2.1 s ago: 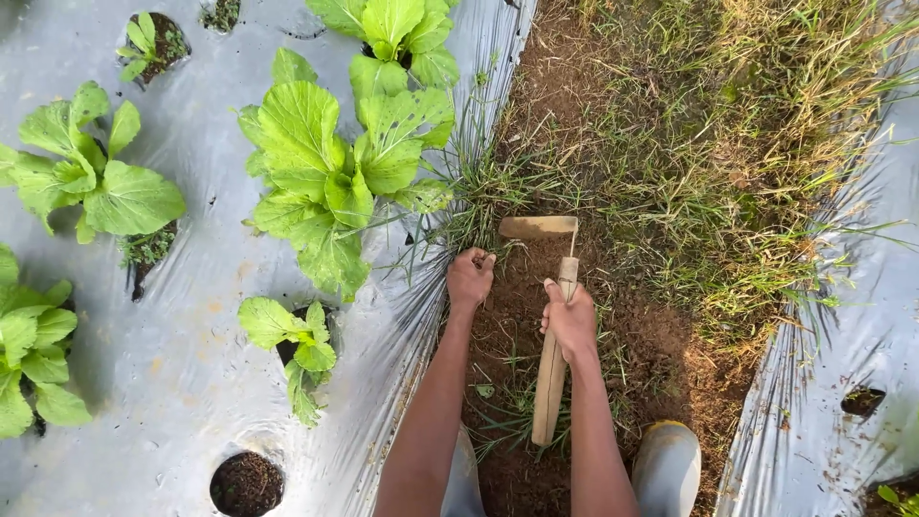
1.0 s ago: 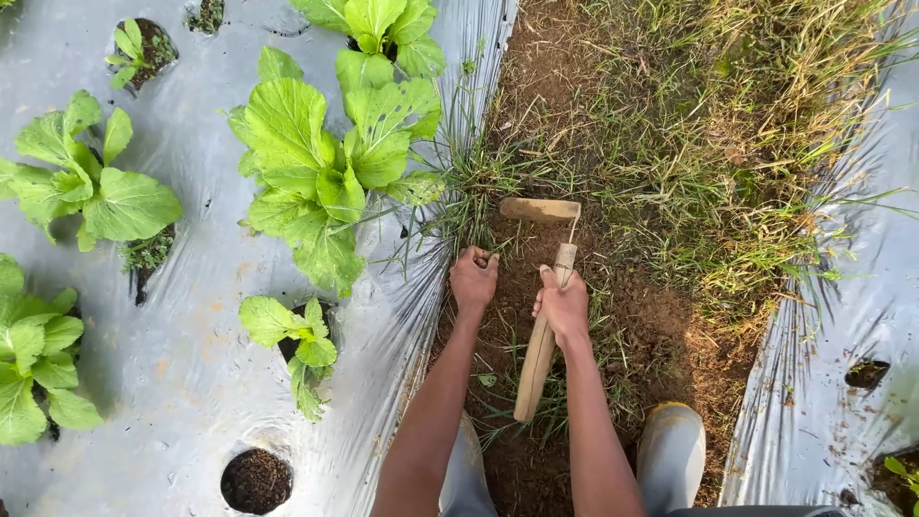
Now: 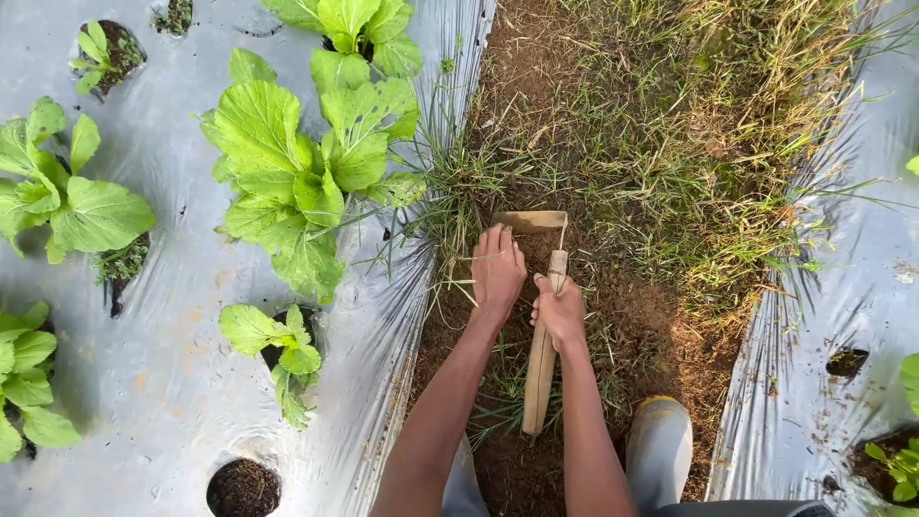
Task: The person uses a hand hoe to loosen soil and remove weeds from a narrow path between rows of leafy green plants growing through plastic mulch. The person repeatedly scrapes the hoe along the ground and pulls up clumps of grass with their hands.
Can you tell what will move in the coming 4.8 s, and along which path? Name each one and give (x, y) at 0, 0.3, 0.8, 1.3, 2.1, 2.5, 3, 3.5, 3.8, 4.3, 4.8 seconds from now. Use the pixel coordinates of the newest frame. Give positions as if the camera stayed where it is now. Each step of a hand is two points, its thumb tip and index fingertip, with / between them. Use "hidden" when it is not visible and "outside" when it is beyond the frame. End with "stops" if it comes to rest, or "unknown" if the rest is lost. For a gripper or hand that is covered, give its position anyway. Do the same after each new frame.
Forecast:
wooden-handled hand hoe: (553, 290) (575, 269) (565, 269) (557, 276) (541, 293) (535, 295) (530, 298) (578, 299) (571, 296) (574, 305) (571, 286)
left hand: (512, 246)/(509, 231) (517, 260)/(507, 244) (518, 271)/(508, 249) (519, 281)/(514, 261) (472, 274)/(456, 259) (454, 267)/(446, 260) (428, 251)/(419, 238) (509, 329)/(511, 294) (506, 312)/(508, 291) (520, 274)/(526, 266) (451, 234)/(446, 208)
right hand: (540, 280)/(539, 290) (563, 253)/(560, 265) (554, 263)/(558, 272) (547, 267)/(544, 275) (523, 283)/(523, 291) (514, 288)/(515, 297) (512, 291)/(513, 299) (560, 296)/(560, 301) (554, 292)/(554, 299) (555, 299)/(556, 309) (556, 276)/(555, 286)

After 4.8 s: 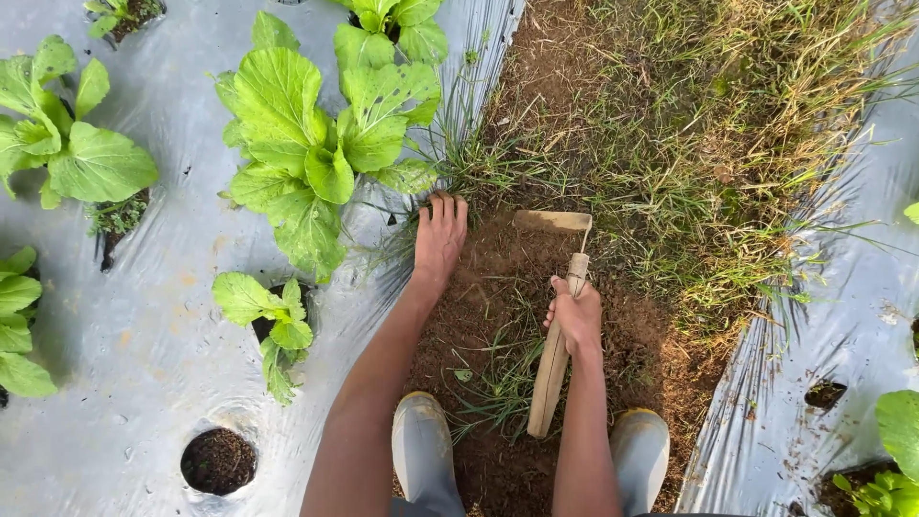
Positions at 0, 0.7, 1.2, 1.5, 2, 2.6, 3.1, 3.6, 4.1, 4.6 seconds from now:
wooden-handled hand hoe: (570, 292) (530, 204) (546, 241) (563, 239) (548, 242) (535, 239) (556, 251) (562, 223) (534, 228) (549, 218)
clump of green grass: (459, 180) (460, 178) (457, 169) (468, 167) (470, 192) (445, 213) (464, 185) (470, 203) stops
left hand: (456, 228)/(454, 202) (538, 230)/(535, 234) (499, 180)/(499, 163) (490, 200)/(483, 170) (474, 221)/(470, 223) (496, 153)/(495, 136) (499, 209)/(462, 165) (471, 218)/(459, 211) (473, 223)/(466, 219) (474, 228)/(465, 219)
right hand: (556, 280)/(554, 290) (528, 256)/(537, 257) (538, 215)/(539, 231) (551, 214)/(554, 228) (536, 226)/(539, 235) (521, 226)/(524, 234) (542, 239)/(541, 247) (552, 208)/(550, 220) (522, 216)/(524, 224) (539, 207)/(540, 214)

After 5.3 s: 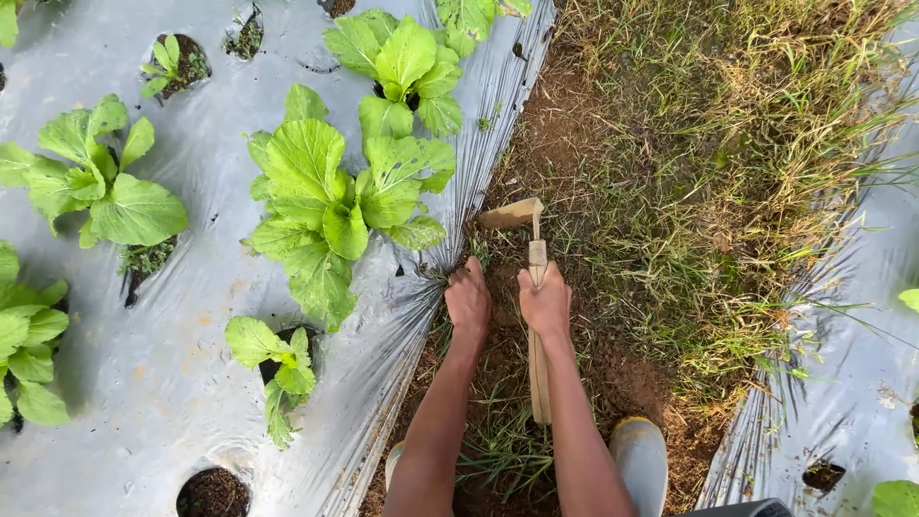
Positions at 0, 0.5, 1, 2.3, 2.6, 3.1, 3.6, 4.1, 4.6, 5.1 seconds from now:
wooden-handled hand hoe: (538, 281) (542, 279) (531, 287) (546, 263) (547, 259) (538, 277) (537, 281) (542, 282) (538, 264) (533, 259)
clump of green grass: (475, 254) (476, 254) (475, 256) (469, 256) (471, 257) (469, 256) (476, 256) (473, 256) (456, 298) (459, 304)
left hand: (471, 279)/(468, 276) (473, 278)/(468, 275) (473, 280)/(469, 276) (480, 275)/(477, 253) (479, 278)/(480, 256) (477, 276)/(478, 253) (484, 271)/(481, 257) (478, 283)/(482, 266) stops
right hand: (524, 275)/(528, 280) (532, 274)/(533, 277) (517, 283)/(520, 286) (532, 259)/(535, 263) (534, 254)/(537, 256) (525, 275)/(527, 276) (521, 279)/(527, 276) (528, 266)/(531, 280) (524, 260)/(526, 264) (522, 267)/(526, 262)

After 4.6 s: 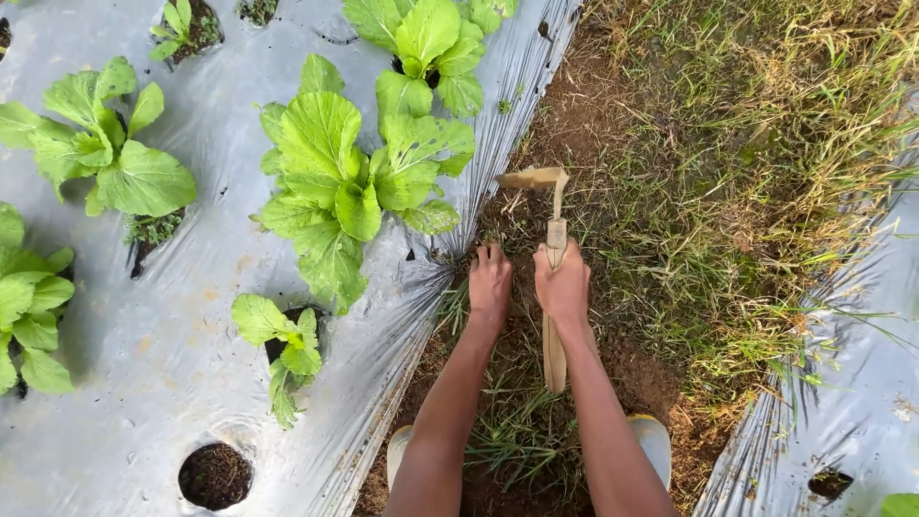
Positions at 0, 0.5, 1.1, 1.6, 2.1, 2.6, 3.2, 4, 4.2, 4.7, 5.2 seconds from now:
wooden-handled hand hoe: (556, 257) (551, 252) (554, 261) (546, 254) (545, 267) (569, 280) (573, 273) (548, 292) (549, 296) (568, 285) (551, 289)
clump of green grass: (467, 287) (469, 293) (469, 291) (471, 291) (470, 293) (466, 294) (491, 254) stops
right hand: (542, 252)/(543, 257) (539, 259)/(543, 254) (541, 264)/(544, 264) (533, 267)/(540, 264) (533, 277)/(537, 276) (555, 273)/(553, 278) (563, 270)/(561, 277) (533, 281)/(536, 287) (531, 286)/(541, 285) (551, 284)/(555, 285) (536, 293)/(539, 296)

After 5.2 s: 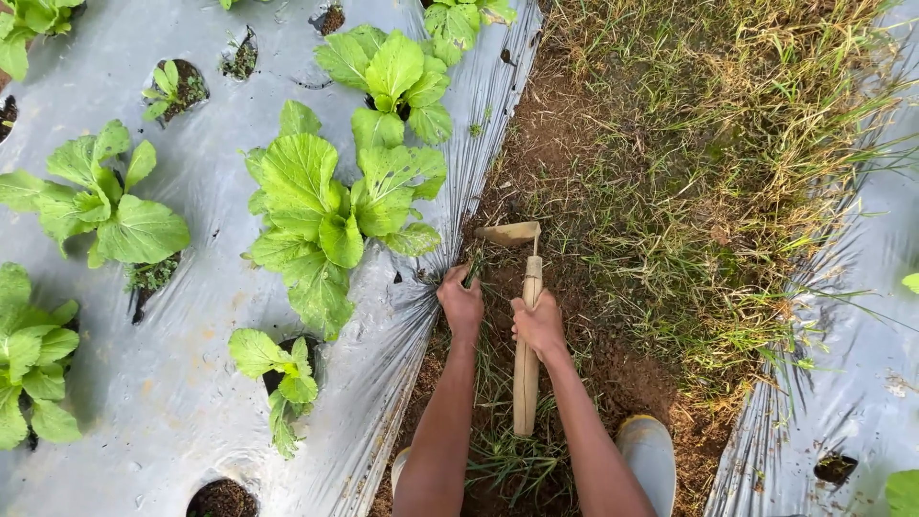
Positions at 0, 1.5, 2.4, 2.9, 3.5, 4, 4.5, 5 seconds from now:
wooden-handled hand hoe: (531, 296) (535, 293) (532, 297) (544, 293) (533, 299) (552, 289) (528, 299) (543, 285)
right hand: (517, 301)/(521, 304) (520, 302)/(526, 301) (516, 307)/(525, 301) (529, 303)/(534, 299) (518, 311)/(528, 304) (537, 298)/(541, 297) (515, 311)/(522, 307) (529, 295)/(534, 288)

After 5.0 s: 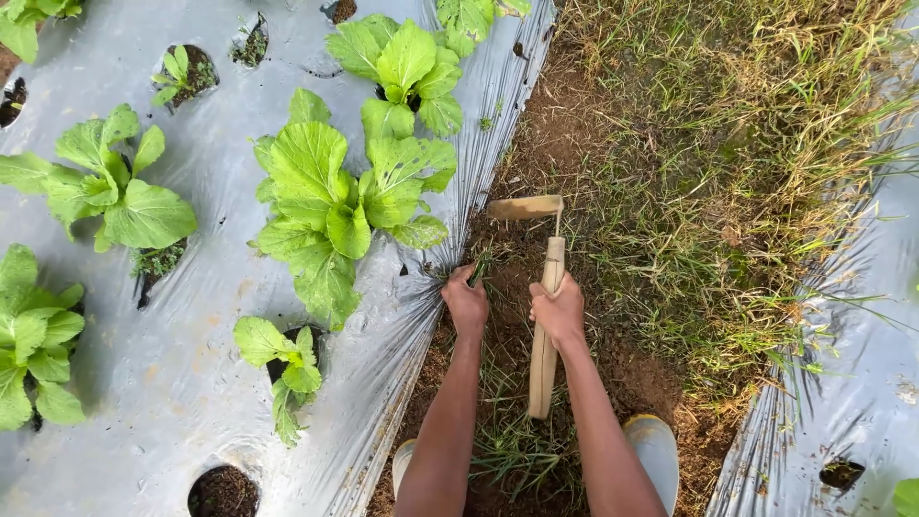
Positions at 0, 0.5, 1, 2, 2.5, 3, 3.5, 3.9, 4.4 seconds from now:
wooden-handled hand hoe: (551, 279) (540, 293) (543, 293) (533, 299) (536, 302) (540, 309) (525, 325) (531, 320) (514, 324)
right hand: (537, 288)/(542, 281) (524, 306)/(531, 301) (529, 304)/(534, 300) (518, 306)/(526, 305) (520, 305)/(523, 309) (522, 310)/(526, 311) (508, 328)/(511, 327) (513, 320)/(517, 323) (500, 332)/(512, 327)

